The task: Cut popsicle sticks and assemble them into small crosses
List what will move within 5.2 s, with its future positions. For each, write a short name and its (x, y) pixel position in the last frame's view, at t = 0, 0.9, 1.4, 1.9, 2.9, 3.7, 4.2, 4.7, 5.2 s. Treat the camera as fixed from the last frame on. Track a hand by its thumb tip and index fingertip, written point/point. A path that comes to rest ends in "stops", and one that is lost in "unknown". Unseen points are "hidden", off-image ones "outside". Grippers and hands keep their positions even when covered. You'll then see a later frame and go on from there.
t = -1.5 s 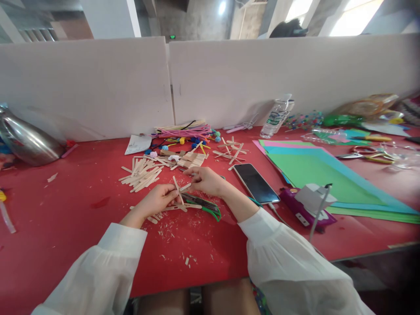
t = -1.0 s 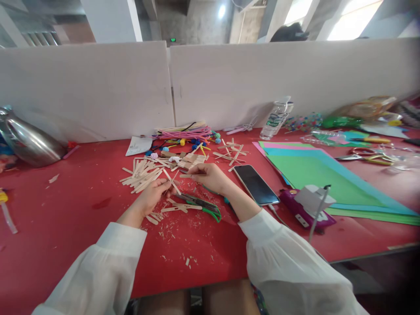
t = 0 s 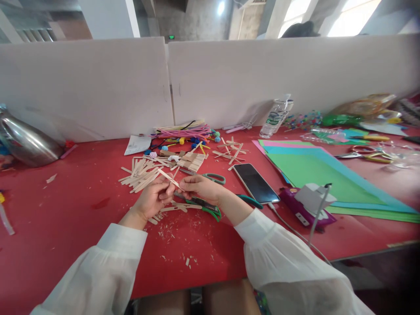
notched wooden popsicle stick: (169, 179) (173, 180) (170, 181) (167, 179) (152, 164) (153, 168) (159, 171) (170, 169) (153, 159)
wooden popsicle stick: (175, 175) (186, 173) (187, 168) (185, 179) stops
pale green scissors: (211, 178) (211, 178) (211, 178) (202, 179) (188, 171) (186, 179) (189, 177) (188, 173) (176, 173)
left hand: (172, 185)/(170, 186) (180, 182)/(179, 183) (177, 179)/(174, 182) (170, 175)/(172, 181) (153, 164)/(153, 168) (156, 165)/(158, 172) (153, 163)/(154, 170) (167, 176)/(168, 174) (159, 165)/(159, 170)
right hand: (178, 185)/(180, 192) (182, 173)/(190, 181) (195, 162)/(199, 170) (207, 182)/(205, 176) (194, 188)/(189, 174) (193, 193)/(187, 183) (192, 191)/(189, 182) (188, 188)/(188, 180) (180, 183)/(178, 191)

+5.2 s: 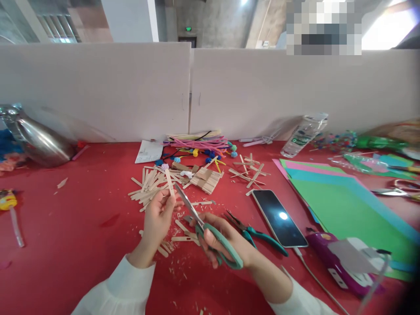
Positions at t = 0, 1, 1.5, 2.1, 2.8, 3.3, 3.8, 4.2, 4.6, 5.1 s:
notched wooden popsicle stick: (170, 184) (171, 183) (166, 194) stops
pale green scissors: (205, 229) (201, 232) (197, 239) (193, 239) (195, 241) (194, 237) stops
left hand: (177, 195)/(175, 196) (177, 197)/(178, 195) (165, 191)/(170, 190) (165, 188)/(169, 190) (161, 188)/(165, 187) (160, 187)/(163, 189) stops
right hand: (205, 232)/(197, 230) (194, 238)/(191, 237) (188, 248)/(192, 246) (183, 247)/(189, 244) (183, 250)/(192, 245) (185, 246)/(191, 235) (188, 241)/(193, 235) stops

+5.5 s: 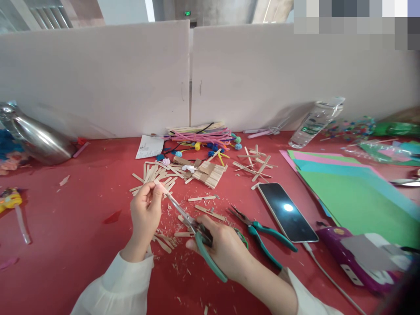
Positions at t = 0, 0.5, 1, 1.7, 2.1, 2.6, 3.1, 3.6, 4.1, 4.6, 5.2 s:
notched wooden popsicle stick: (165, 191) (165, 191) (165, 191) (166, 191) (165, 190) (165, 191) (165, 191) (166, 190) (166, 190) (170, 191) (144, 183)
pale green scissors: (197, 231) (197, 231) (198, 231) (197, 232) (196, 231) (197, 232) (198, 232) (198, 230) (197, 233) (198, 239) (206, 221)
left hand: (160, 186)/(163, 188) (160, 186)/(163, 189) (160, 186)/(162, 189) (162, 186)/(164, 189) (161, 185)/(163, 189) (162, 186)/(164, 190) (163, 186)/(165, 191) (162, 187)/(165, 191) (161, 187)/(163, 191) (162, 187)/(163, 190) (159, 182)/(155, 184)
right hand: (191, 240)/(196, 230) (191, 240)/(195, 232) (190, 240)/(196, 231) (191, 237)/(194, 232) (186, 244)/(195, 231) (185, 244)/(193, 232) (191, 239)/(196, 231) (199, 237)/(199, 228) (191, 239)/(195, 232) (186, 244)/(194, 232) (199, 232)/(201, 207)

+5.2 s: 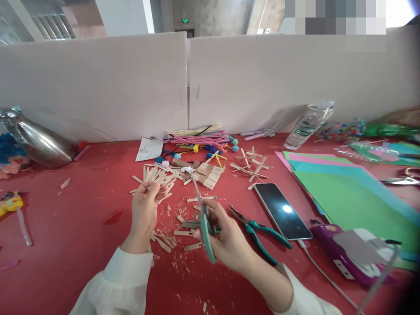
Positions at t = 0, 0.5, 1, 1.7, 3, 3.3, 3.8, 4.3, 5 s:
notched wooden popsicle stick: (144, 184) (144, 184) (163, 184) (166, 188) (172, 184) (182, 187) stops
pale green scissors: (204, 219) (204, 220) (198, 213) (201, 212) (245, 194) (249, 196) stops
green and black utility knife: (198, 227) (198, 227) (198, 227) (198, 227) (198, 227) (198, 227) (214, 237) (222, 214) (224, 238)
left hand: (159, 182)/(155, 185) (160, 183)/(156, 186) (163, 185)/(159, 187) (166, 187)/(163, 190) (173, 189)/(173, 195) (180, 193)/(179, 200) (183, 195)/(183, 199) (181, 195)/(180, 200) (185, 197)/(184, 199)
right hand: (198, 229)/(200, 206) (197, 227)/(197, 209) (206, 224)/(195, 206) (212, 218)/(201, 203) (253, 202)/(245, 190) (253, 202)/(244, 190) (212, 233)/(212, 219) (219, 215)/(217, 206) (259, 230)/(260, 217)

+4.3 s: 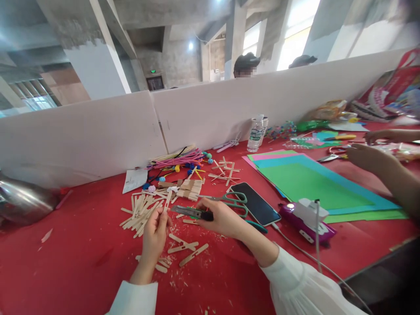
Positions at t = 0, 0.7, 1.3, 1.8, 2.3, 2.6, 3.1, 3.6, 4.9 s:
notched wooden popsicle stick: (167, 201) (169, 203) (175, 219) (184, 233) (184, 233) (184, 233) (184, 233) (183, 233) (163, 212)
green and black utility knife: (194, 213) (201, 240) stops
teal-handled pliers: (253, 226) (237, 226) (242, 251) (218, 277) (215, 274) (214, 273) (212, 272) (212, 271) (192, 231)
left hand: (166, 211)/(168, 217) (170, 212)/(171, 215) (178, 220)/(176, 223) (182, 225)/(181, 233) (183, 226)/(182, 236) (184, 226)/(184, 236) (184, 225)/(182, 236) (183, 225)/(182, 235) (160, 211)/(165, 212)
right hand: (201, 220)/(199, 213) (238, 225)/(237, 214) (249, 262)/(235, 251) (221, 305)/(216, 285) (218, 301)/(213, 283) (215, 298)/(211, 283) (213, 294)/(209, 278) (213, 292)/(207, 277) (194, 246)/(194, 239)

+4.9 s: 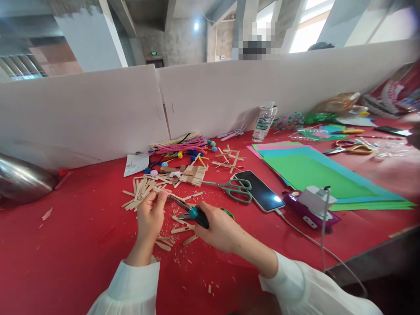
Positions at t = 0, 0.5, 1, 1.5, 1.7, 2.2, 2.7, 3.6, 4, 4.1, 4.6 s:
notched wooden popsicle stick: (167, 193) (174, 196) stops
right hand: (199, 226)/(199, 220) (200, 227)/(200, 222) (199, 227)/(201, 222) (200, 228)/(200, 223) (199, 228)/(200, 223) (198, 227)/(202, 221) (199, 228)/(203, 223) (197, 228)/(199, 226) (196, 227)/(198, 223) (196, 227)/(197, 223) (200, 230)/(200, 228)

